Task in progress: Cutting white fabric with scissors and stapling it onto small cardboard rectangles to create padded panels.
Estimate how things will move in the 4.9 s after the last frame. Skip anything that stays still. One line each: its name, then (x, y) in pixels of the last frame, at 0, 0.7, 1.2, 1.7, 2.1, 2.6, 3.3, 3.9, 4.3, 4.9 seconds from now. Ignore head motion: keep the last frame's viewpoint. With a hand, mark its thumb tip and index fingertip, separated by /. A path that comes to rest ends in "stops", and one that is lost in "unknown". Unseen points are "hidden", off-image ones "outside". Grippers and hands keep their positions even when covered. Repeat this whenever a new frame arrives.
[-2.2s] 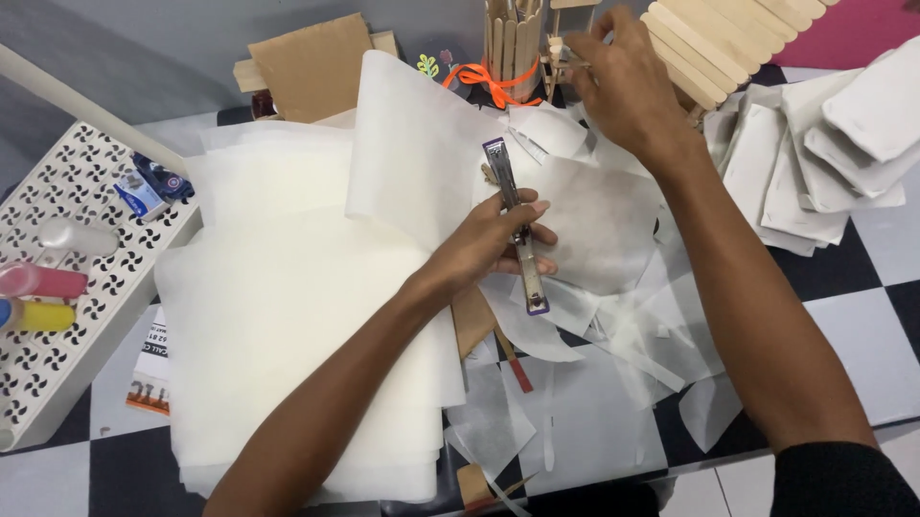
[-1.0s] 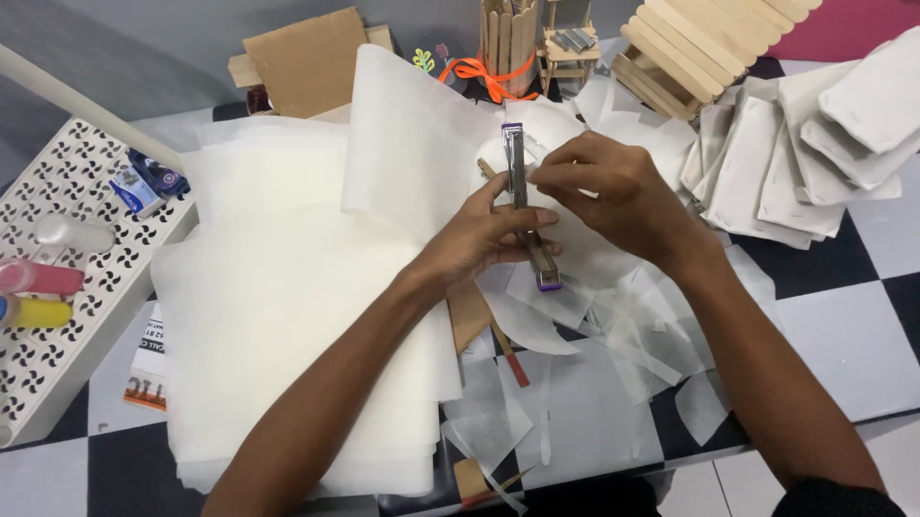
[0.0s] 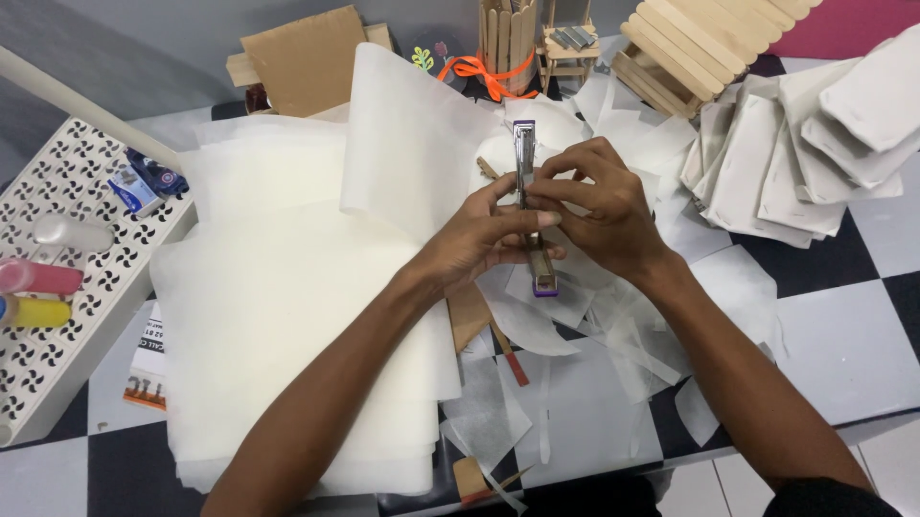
left hand: (555, 223)/(552, 175) (562, 228)/(555, 178) (564, 231)/(559, 183) (563, 233)/(561, 183) (564, 233)/(561, 184) (564, 234)/(565, 190) (562, 235)/(565, 195) (562, 234)/(562, 202) (563, 236)/(563, 209) (559, 233)/(562, 209)
right hand: (533, 197)/(525, 188) (536, 198)/(531, 179) (534, 199)/(535, 181) (535, 204)/(536, 185) (545, 202)/(536, 186) (580, 187)/(536, 197) (582, 195)/(530, 213) (602, 178)/(542, 191) (602, 176)/(546, 190) (612, 164)/(573, 151)

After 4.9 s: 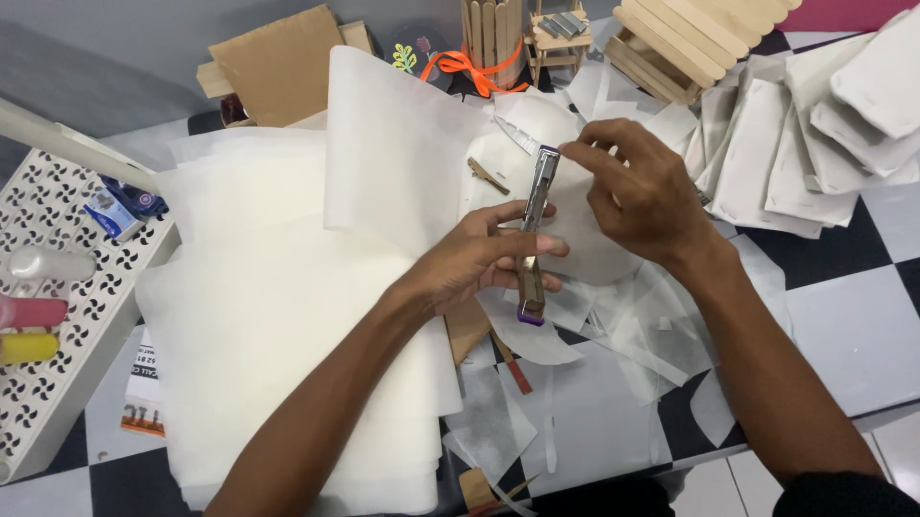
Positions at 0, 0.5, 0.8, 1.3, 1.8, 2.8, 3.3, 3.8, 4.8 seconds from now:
purple and metal stapler: (530, 234) (524, 223) (526, 224) (527, 226) (527, 226) (527, 229) (522, 217) (526, 231) (495, 233)
strip of staples: hidden hidden hidden hidden hidden (548, 7) (556, 138) (537, 206) (530, 214)
left hand: (553, 244)/(557, 213) (543, 225)/(547, 199) (545, 226)/(549, 202) (546, 227)/(549, 202) (547, 226)/(552, 200) (547, 228)/(552, 201) (545, 226)/(544, 193) (550, 239)/(549, 201) (532, 215)/(532, 220)
right hand: (608, 162)/(566, 150) (598, 60)/(590, 43) (572, 50)/(547, 24) (568, 46)/(559, 41) (558, 42)/(557, 43) outside (558, 150)/(552, 123) (547, 202)/(541, 191) (540, 214)/(532, 203)

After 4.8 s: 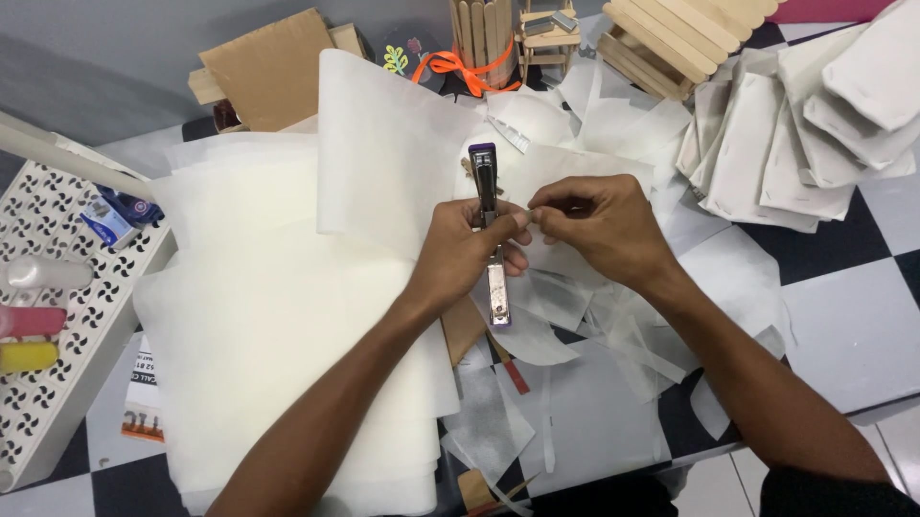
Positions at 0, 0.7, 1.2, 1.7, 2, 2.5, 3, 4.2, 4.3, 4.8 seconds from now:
purple and metal stapler: (492, 234) (480, 225) (482, 223) (475, 221) (476, 220) (473, 217) (476, 221) (464, 220) stops
left hand: (527, 215)/(529, 220) (513, 206)/(520, 210) (509, 207)/(515, 213) (509, 199)/(511, 211) (508, 199)/(514, 210) (508, 192)/(512, 208) (510, 199)/(517, 201) (503, 188)/(508, 204) stops
right hand: (535, 214)/(528, 203) (527, 202)/(521, 194) (521, 202)/(519, 199) (552, 33)/(544, 20) (554, 34)/(548, 23) (536, 77)/(532, 59) (516, 214)/(509, 188) (556, 42)/(556, 56) (552, 23)/(554, 41) (552, 41)/(542, 60)

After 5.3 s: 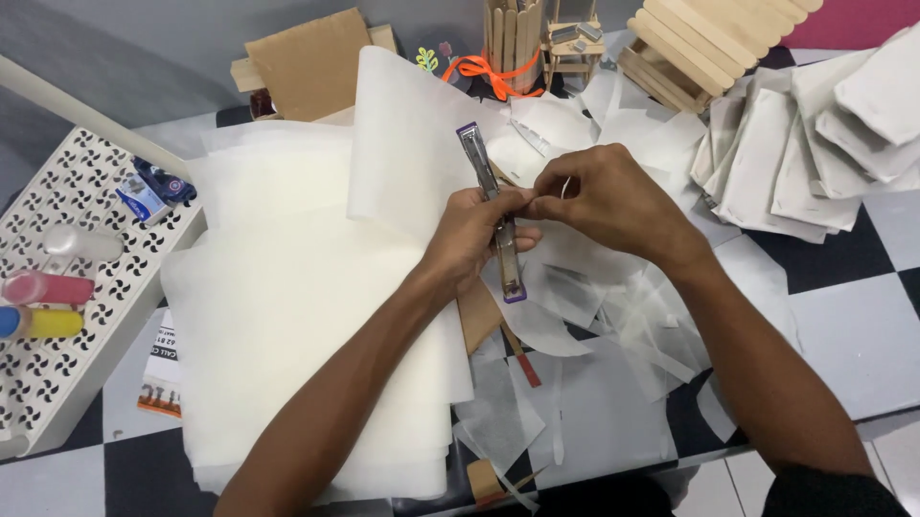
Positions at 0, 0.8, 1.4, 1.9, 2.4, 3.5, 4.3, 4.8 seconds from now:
purple and metal stapler: (496, 213) (508, 221) (520, 236) (526, 229) (527, 229) (534, 236) stops
left hand: (529, 192)/(533, 198) (521, 159)/(548, 206) (524, 158)/(555, 226) (534, 168)/(562, 230) (527, 169)/(557, 221) (537, 179)/(563, 244) (538, 182)/(557, 249) (541, 180)/(567, 245)
right hand: (531, 210)/(533, 199) (546, 208)/(540, 193) (535, 243)/(508, 219) (557, 207)/(547, 192) (533, 208)/(528, 182) (546, 223)/(539, 201) stops

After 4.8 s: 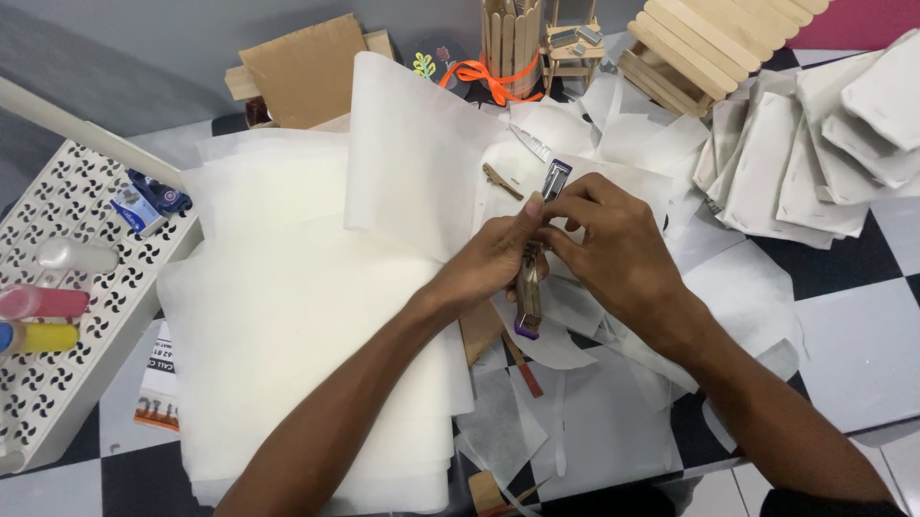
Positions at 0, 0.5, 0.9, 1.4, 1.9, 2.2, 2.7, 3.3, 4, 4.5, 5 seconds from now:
purple and metal stapler: (535, 247) (536, 251) (539, 256) (528, 240) (531, 240) (528, 238) (535, 238) (527, 237) (522, 234) stops
left hand: (541, 189)/(568, 254) (549, 187)/(569, 258) (551, 198)/(563, 266) (514, 180)/(557, 248) (516, 176)/(564, 242) (518, 171)/(568, 228) (532, 192)/(555, 239) (523, 188)/(555, 222) (520, 193)/(544, 227) (519, 192)/(538, 226) (528, 191)/(532, 237)
right hand: (544, 232)/(541, 211) (548, 239)/(546, 217) (558, 242)/(553, 220) (554, 246)/(534, 233) (579, 205)/(557, 197) (526, 249)/(532, 203) (558, 199)/(551, 198) (552, 197)/(539, 198) (545, 201)/(536, 193) (550, 204)/(539, 191) (552, 201)/(544, 193)

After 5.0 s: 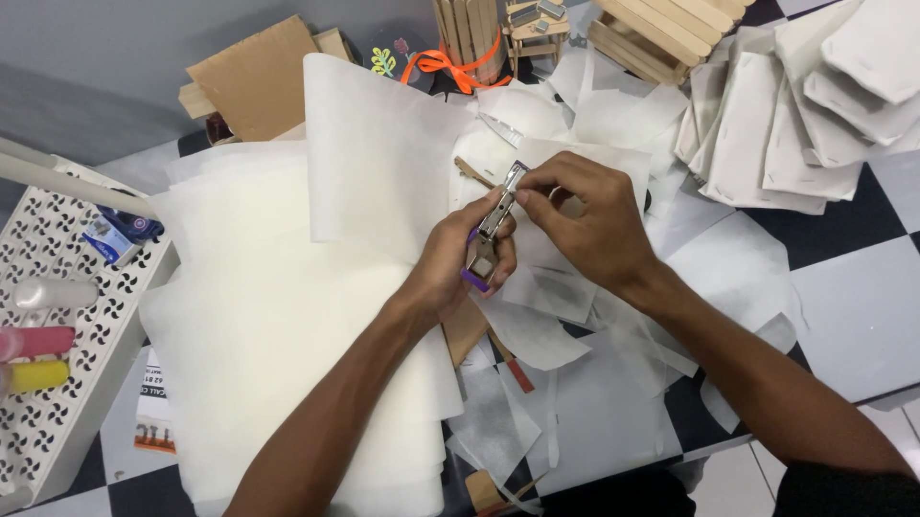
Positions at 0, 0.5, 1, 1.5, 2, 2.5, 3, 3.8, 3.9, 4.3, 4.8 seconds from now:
purple and metal stapler: (492, 224) (490, 225) (492, 226) (483, 207) (531, 187) (556, 213) (566, 224) (584, 199) (587, 195) (599, 222) (626, 218)
left hand: (495, 185)/(506, 231) (493, 187)/(500, 230) (492, 191)/(500, 231) (462, 167)/(498, 196) (512, 191)/(552, 238) (441, 169)/(502, 214) (449, 170)/(509, 211) (444, 170)/(499, 214) (438, 169)/(492, 215) (427, 168)/(483, 209) (465, 176)/(509, 223)
right hand: (521, 193)/(511, 185) (519, 199)/(507, 200) (512, 209)/(504, 214) (505, 253)/(508, 150) (535, 172)/(504, 165) (538, 200)/(523, 187) (539, 187)/(523, 226) (563, 161)/(537, 190) (560, 184)/(577, 218) (544, 192)/(614, 249) (558, 180)/(586, 262)

